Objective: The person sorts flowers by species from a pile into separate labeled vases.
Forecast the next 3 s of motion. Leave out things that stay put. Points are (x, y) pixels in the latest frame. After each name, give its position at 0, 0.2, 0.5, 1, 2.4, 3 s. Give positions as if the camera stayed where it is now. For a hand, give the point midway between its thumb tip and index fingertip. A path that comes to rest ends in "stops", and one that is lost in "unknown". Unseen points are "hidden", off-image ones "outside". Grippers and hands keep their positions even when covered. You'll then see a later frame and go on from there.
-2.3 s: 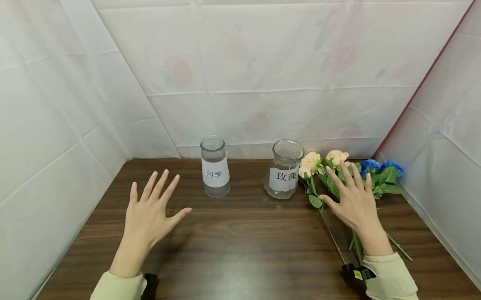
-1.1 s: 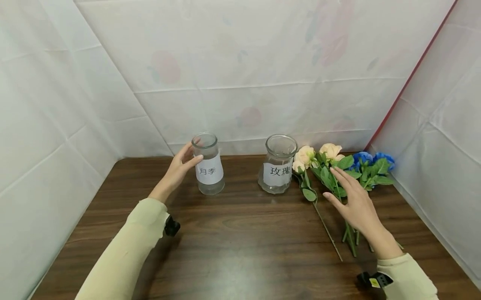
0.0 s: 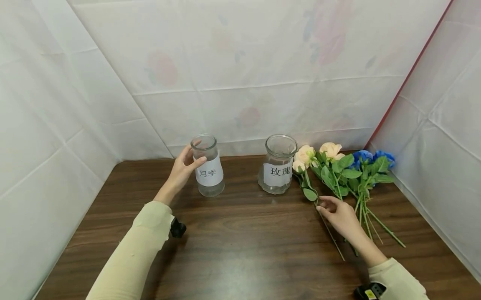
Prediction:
small peach rose with thin stem: (311, 195) (311, 195) (309, 195) (321, 177) (281, 94) (251, 101)
right hand: (313, 203) (312, 207) (310, 209) (316, 193) (250, 119) (224, 115)

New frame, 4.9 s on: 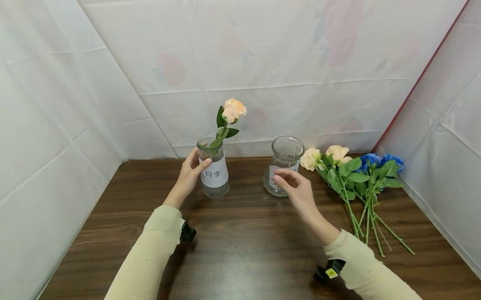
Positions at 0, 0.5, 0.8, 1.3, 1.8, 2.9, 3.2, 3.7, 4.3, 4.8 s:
large peach rose with leafy stem: (345, 189) (345, 189) (345, 189) (345, 189) (344, 191) (348, 171) (339, 163) (319, 141) (296, 112) (278, 103)
right hand: (268, 175) (312, 183) (333, 189) (346, 198) (341, 202) (338, 184) (325, 177) (294, 158) (266, 121) (245, 117)

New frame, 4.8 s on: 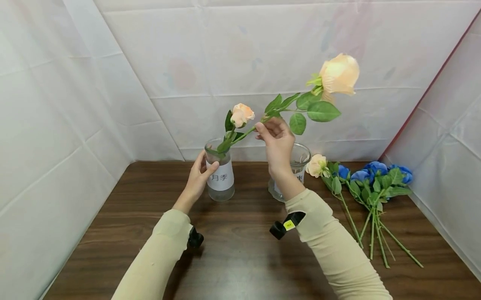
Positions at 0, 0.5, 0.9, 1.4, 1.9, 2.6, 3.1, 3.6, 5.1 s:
large peach rose with leafy stem: (287, 108) (269, 121) (256, 120) (241, 116) (239, 122) stops
right hand: (253, 121) (234, 134) (228, 136) (224, 137) (228, 147) (269, 171) (312, 181) (338, 193) (337, 200)

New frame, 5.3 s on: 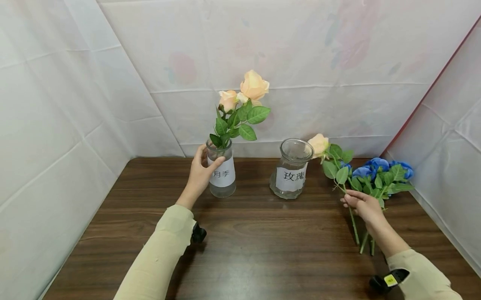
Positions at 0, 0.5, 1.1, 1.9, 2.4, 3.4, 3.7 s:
large peach rose with leafy stem: (340, 182) (347, 168) (337, 145) (312, 111) (290, 105) (281, 103) (281, 105)
right hand: (341, 193) (341, 185) (312, 168) (276, 127) (255, 120) stops

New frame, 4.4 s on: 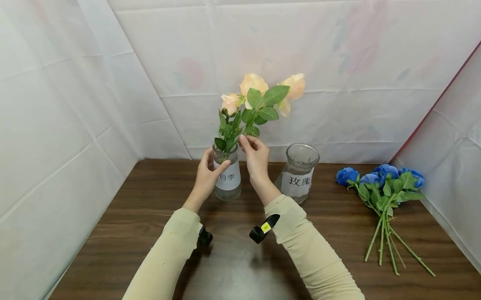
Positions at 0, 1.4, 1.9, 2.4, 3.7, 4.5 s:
left hand: (217, 153) (214, 153) (206, 158) (218, 169) (277, 164) (290, 161)
right hand: (233, 136) (243, 147) (256, 157) (278, 167) (363, 205) (391, 198)

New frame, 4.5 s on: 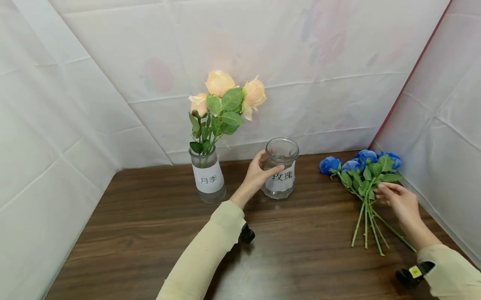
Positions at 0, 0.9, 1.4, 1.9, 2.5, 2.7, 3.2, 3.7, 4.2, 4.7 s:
blue rose with green stem: (370, 189) (373, 187) (383, 183) (383, 164) (380, 115) (371, 103) (343, 111) (314, 126) (309, 131) (303, 128)
right hand: (372, 184) (368, 181) (383, 177) (384, 157) (372, 114) (364, 102) (332, 114) (303, 135) (295, 143) (313, 156)

